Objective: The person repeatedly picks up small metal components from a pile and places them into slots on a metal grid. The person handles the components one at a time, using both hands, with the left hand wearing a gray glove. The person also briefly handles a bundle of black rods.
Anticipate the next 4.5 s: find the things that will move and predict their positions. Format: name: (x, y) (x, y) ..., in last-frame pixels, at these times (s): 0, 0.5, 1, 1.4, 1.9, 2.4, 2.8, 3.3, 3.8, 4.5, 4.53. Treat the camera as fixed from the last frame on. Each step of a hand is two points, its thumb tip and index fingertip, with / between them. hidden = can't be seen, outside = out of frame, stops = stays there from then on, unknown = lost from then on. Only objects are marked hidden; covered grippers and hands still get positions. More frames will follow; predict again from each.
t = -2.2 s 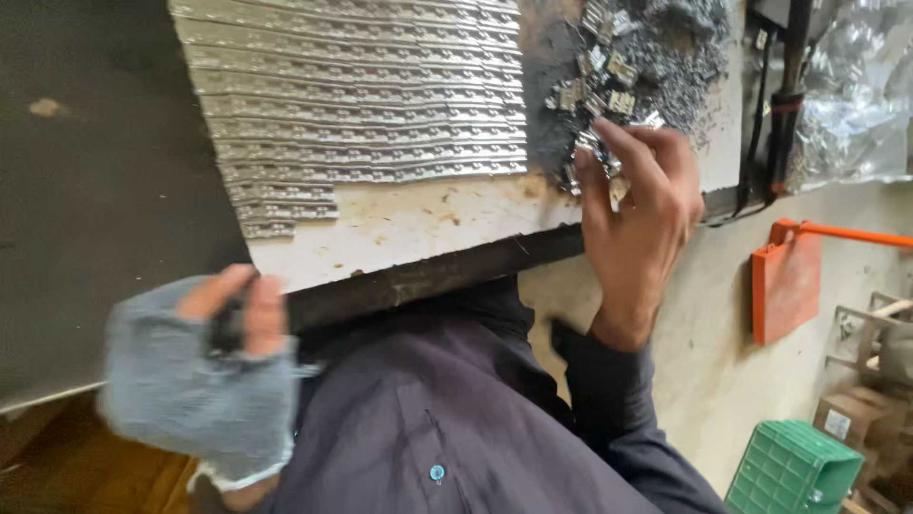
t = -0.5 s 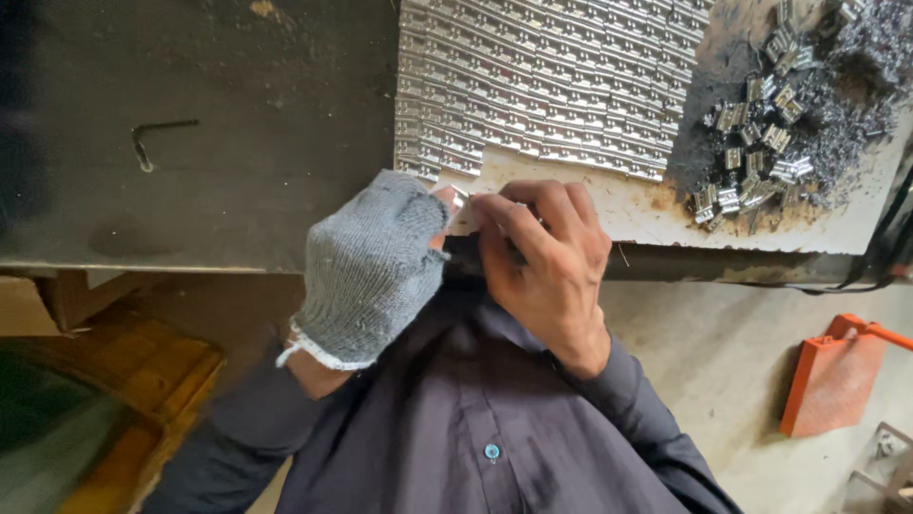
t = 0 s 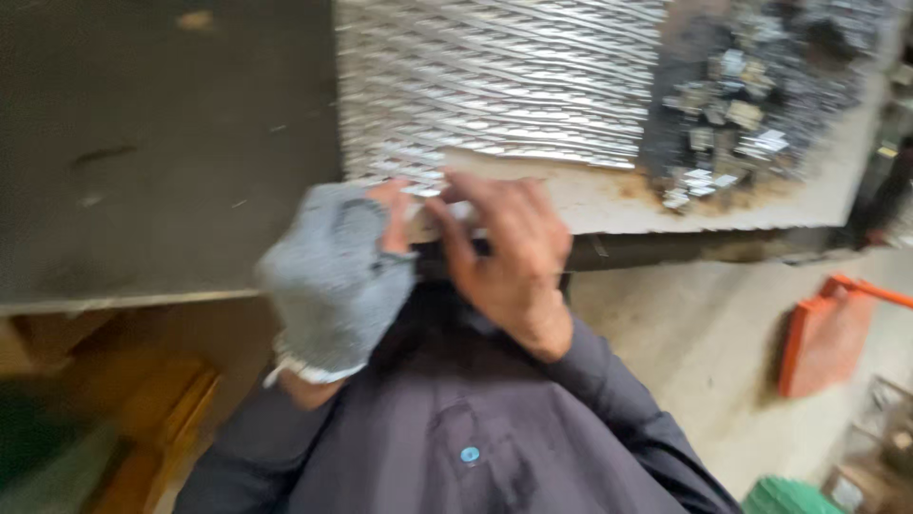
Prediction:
small silver metal clip: (428, 186) (443, 172) (443, 172) hidden hidden hidden hidden hidden hidden hidden hidden
small silver metal clip: (402, 183) (425, 168) (425, 168) hidden hidden hidden hidden hidden hidden hidden hidden
small silver metal clip: (675, 196) (674, 205) (677, 198) (487, 198) (462, 157) (456, 159) (456, 159) (456, 159) hidden hidden hidden
small silver metal clip: (699, 183) (699, 183) (650, 204) (475, 208) (439, 154) (434, 156) (434, 156) (434, 156) hidden hidden hidden
small silver metal clip: hidden hidden hidden (677, 190) (677, 190) (671, 191) (735, 196) (520, 215) (475, 181) stops
small silver metal clip: hidden hidden hidden (695, 175) (695, 175) (700, 172) (702, 170) (487, 204) (451, 176) (444, 179) (443, 180)
left hand: (402, 190)/(403, 173) (653, 193)/(648, 173) (631, 226)/(635, 199) (456, 235)/(475, 197) (454, 181)/(446, 140) (579, 238)/(595, 215) (654, 200)/(662, 192) (488, 218)/(481, 207) (452, 220)/(451, 200) (538, 230)/(552, 208) (561, 234)/(576, 208)
right hand: (434, 200)/(445, 172) (665, 209)/(679, 200) (678, 214)/(688, 199) (515, 220)/(500, 193) (478, 182)/(482, 149) (660, 195)/(673, 171) (735, 192)/(744, 183) (516, 223)/(521, 209) (510, 217)/(492, 188) (658, 187)/(667, 168) (667, 188)/(680, 168)

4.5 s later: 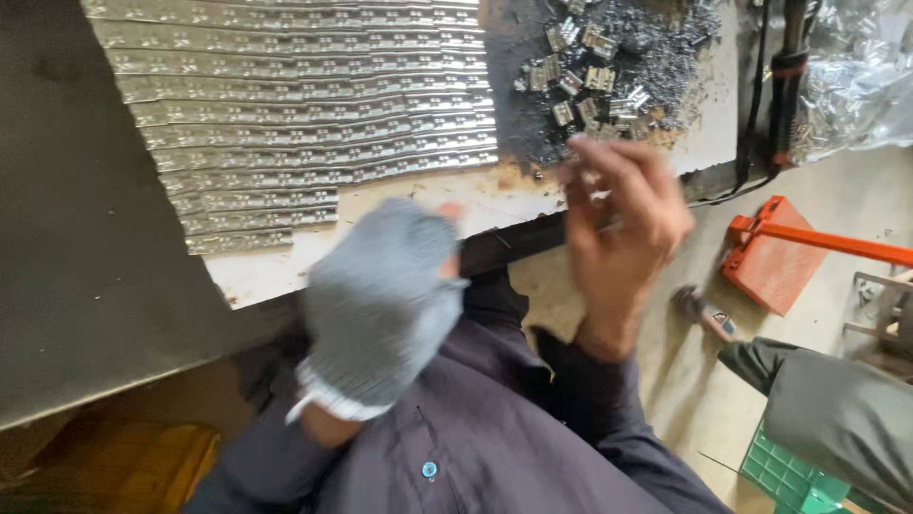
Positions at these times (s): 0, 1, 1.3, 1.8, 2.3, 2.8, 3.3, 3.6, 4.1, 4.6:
small silver metal clip: (576, 154) (350, 244) (344, 227) (343, 227) (343, 227) (343, 227) hidden hidden hidden hidden
small silver metal clip: hidden (335, 250) (320, 228) (316, 230) (316, 230) (316, 230) hidden hidden hidden hidden
small silver metal clip: hidden hidden (605, 169) (605, 169) (605, 169) (605, 169) (605, 169) (605, 169) (622, 162) (632, 163)
small silver metal clip: hidden hidden (602, 155) (602, 155) (602, 155) (602, 155) (602, 155) (602, 155) (602, 155) (476, 194)
left hand: (450, 241)/(453, 212) (330, 277)/(330, 249) (333, 262)/(320, 218) (167, 266)/(84, 208) (35, 251)/(18, 44) (48, 191)/outside (73, 235)/(45, 29) outside (494, 254)/(485, 196) (577, 157)/(589, 139)
right hand: (557, 165)/(560, 143) (387, 257)/(354, 238) (371, 240)/(350, 216) (364, 237)/(355, 204) (357, 246)/(352, 219) (370, 239)/(372, 206) (261, 220)/(182, 177) (261, 221)/(178, 175) (622, 162)/(638, 150) (638, 172)/(655, 160)

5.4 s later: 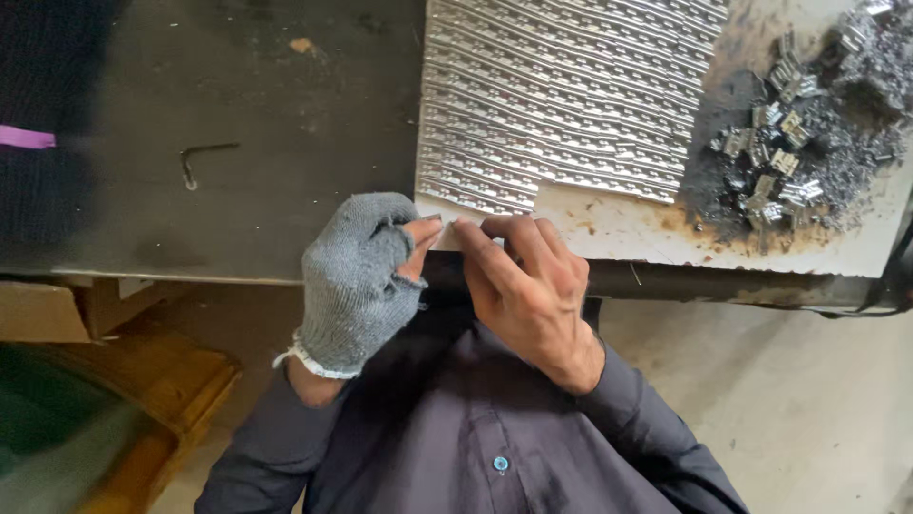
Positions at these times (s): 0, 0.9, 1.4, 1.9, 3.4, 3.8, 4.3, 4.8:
small silver metal clip: (451, 221) (436, 210) (436, 210) (436, 210) hidden hidden hidden hidden
small silver metal clip: (434, 220) (415, 206) (415, 206) (415, 206) hidden hidden hidden hidden
small silver metal clip: (770, 210) (743, 216) (764, 244) (502, 228) (470, 204) (470, 204) hidden hidden
small silver metal clip: (762, 190) (762, 190) (619, 208) (476, 226) (454, 200) (454, 200) hidden hidden
small silver metal clip: hidden hidden hidden (757, 188) (782, 221) (556, 246) (499, 208) (494, 214)
small silver metal clip: hidden hidden hidden hidden hidden (531, 245) (481, 202) (475, 210)
left hand: (432, 237)/(433, 217) (557, 302)/(570, 266) (728, 169)/(725, 167) (465, 239)/(471, 218) (701, 213)/(700, 202) (533, 245)/(537, 230) (470, 242)/(489, 201) (560, 271)/(578, 244)
right hand: (476, 245)/(459, 221) (720, 222)/(740, 209) (776, 243)/(783, 237) (515, 245)/(507, 231) (769, 224)/(785, 210) (566, 255)/(570, 247) (518, 231)/(508, 208) (701, 221)/(702, 205)

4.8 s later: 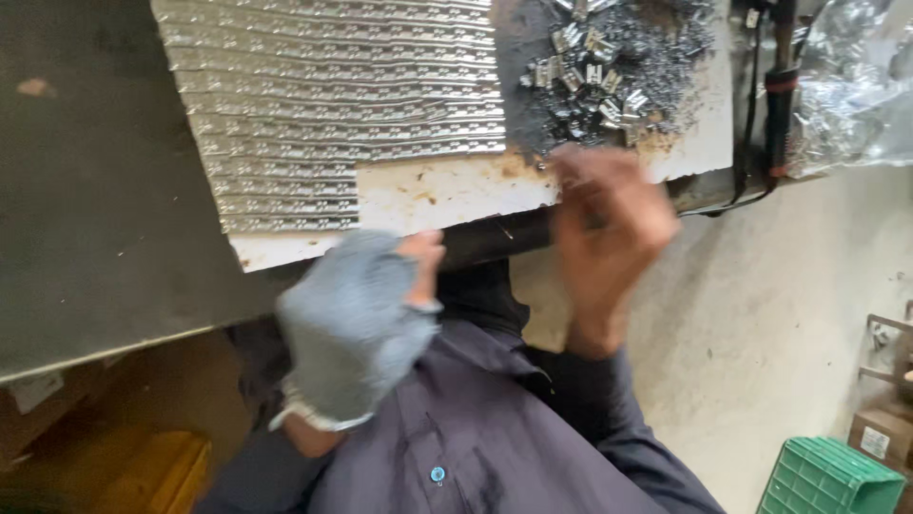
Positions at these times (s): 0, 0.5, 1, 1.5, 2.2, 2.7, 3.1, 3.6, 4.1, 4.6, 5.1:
small silver metal clip: hidden (639, 128) (631, 105) (304, 235) (281, 229) (281, 241) (281, 241) hidden hidden hidden hidden
small silver metal clip: hidden hidden (427, 298) (259, 231) (253, 234) (258, 243) (258, 243) hidden hidden hidden hidden
small silver metal clip: hidden hidden hidden hidden (545, 107) (640, 109) (681, 140) (575, 224) (352, 246) (337, 224) (333, 219)
small silver metal clip: hidden hidden hidden hidden hidden hidden hidden (530, 273) (338, 247) (324, 221) (314, 219)
left hand: (426, 262)/(429, 230) (599, 67)/(608, 38) (441, 310)/(419, 288) (247, 260)/(226, 233) (229, 246)/(199, 229) (279, 270)/(256, 255) (633, 118)/(632, 105) (512, 287)/(515, 259) (328, 267)/(320, 243) (327, 252)/(321, 217) (316, 239)/(307, 213)
right hand: (569, 167)/(561, 151) (629, 135)/(636, 106) (609, 99)/(613, 98) (295, 249)/(264, 238) (281, 248)/(244, 237) (639, 115)/(655, 97) (673, 147)/(688, 138) (583, 229)/(587, 214) (379, 248)/(377, 233) (367, 230)/(355, 222) (367, 237)/(342, 221)

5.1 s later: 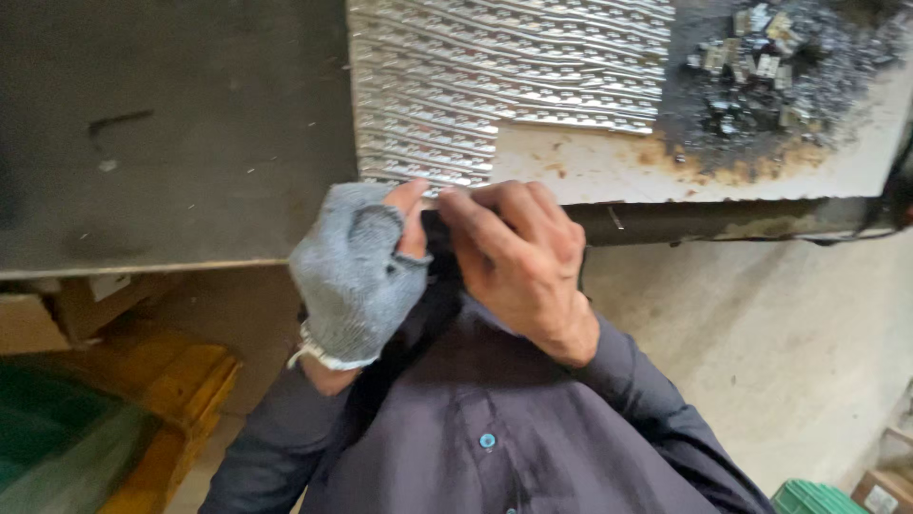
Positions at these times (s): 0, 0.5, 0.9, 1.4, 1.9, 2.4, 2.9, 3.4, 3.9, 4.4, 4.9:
small silver metal clip: hidden (720, 110) (725, 142) (538, 183) (505, 203) (472, 206) (462, 201) (475, 201) (475, 201) (475, 201) hidden
small silver metal clip: hidden hidden hidden (522, 203) (449, 209) (454, 202) (443, 198) (452, 198) (452, 198) (452, 198) hidden
small silver metal clip: hidden hidden hidden hidden hidden hidden hidden hidden hidden (730, 108) (680, 188)
left hand: (411, 207)/(415, 180) (645, 223)/(665, 180) (684, 78)/(680, 58) (517, 217)/(523, 203) (428, 251)/(456, 201) (430, 251)/(447, 193) (434, 223)/(449, 189) (244, 165)/(265, 7) (243, 183)/(270, 20) (699, 121)/(700, 116) (670, 212)/(725, 164)
right hand: (457, 216)/(444, 195) (720, 120)/(733, 103) (732, 144)/(739, 143) (563, 211)/(554, 188) (527, 215)/(520, 195) (483, 213)/(487, 202) (480, 218)/(477, 200) (477, 212)/(486, 194) (484, 214)/(508, 180) (739, 112)/(758, 105) (686, 188)/(701, 169)

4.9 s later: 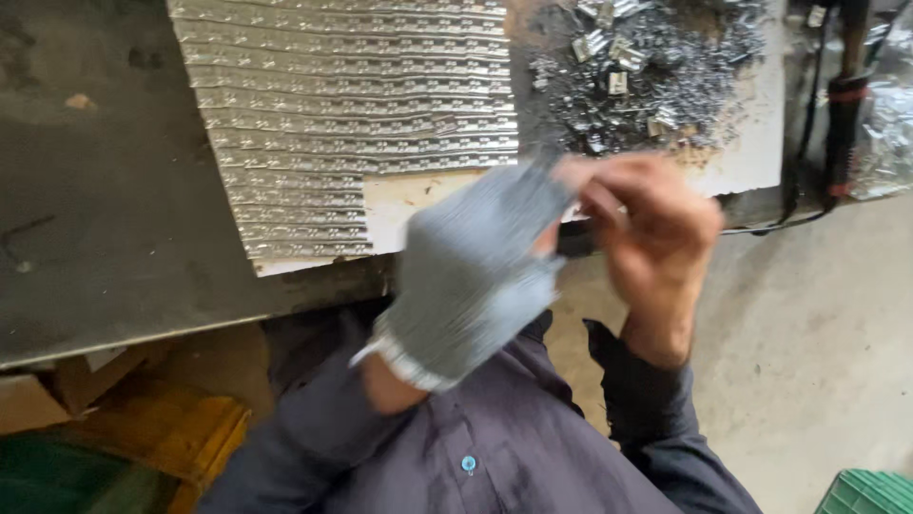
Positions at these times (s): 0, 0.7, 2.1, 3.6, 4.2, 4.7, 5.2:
small silver metal clip: (585, 186) (414, 194) (394, 180) hidden hidden hidden hidden
small silver metal clip: (568, 177) (397, 196) (372, 181) hidden hidden hidden hidden
small silver metal clip: hidden hidden hidden hidden (710, 103) (521, 195) (476, 169)
small silver metal clip: hidden hidden hidden hidden hidden (499, 206) (456, 174)
left hand: (541, 227)/(569, 174) (386, 219)/(382, 211) (631, 38)/(617, 32) (465, 201)/(479, 164) (617, 38)/(617, 13) (498, 201)/(463, 209) (462, 211)/(456, 189)
right hand: (580, 189)/(583, 171) (436, 210)/(418, 192) (654, 100)/(661, 92) (582, 124)/(567, 90) (701, 115)/(722, 98) (534, 195)/(547, 177) (507, 194)/(487, 166)

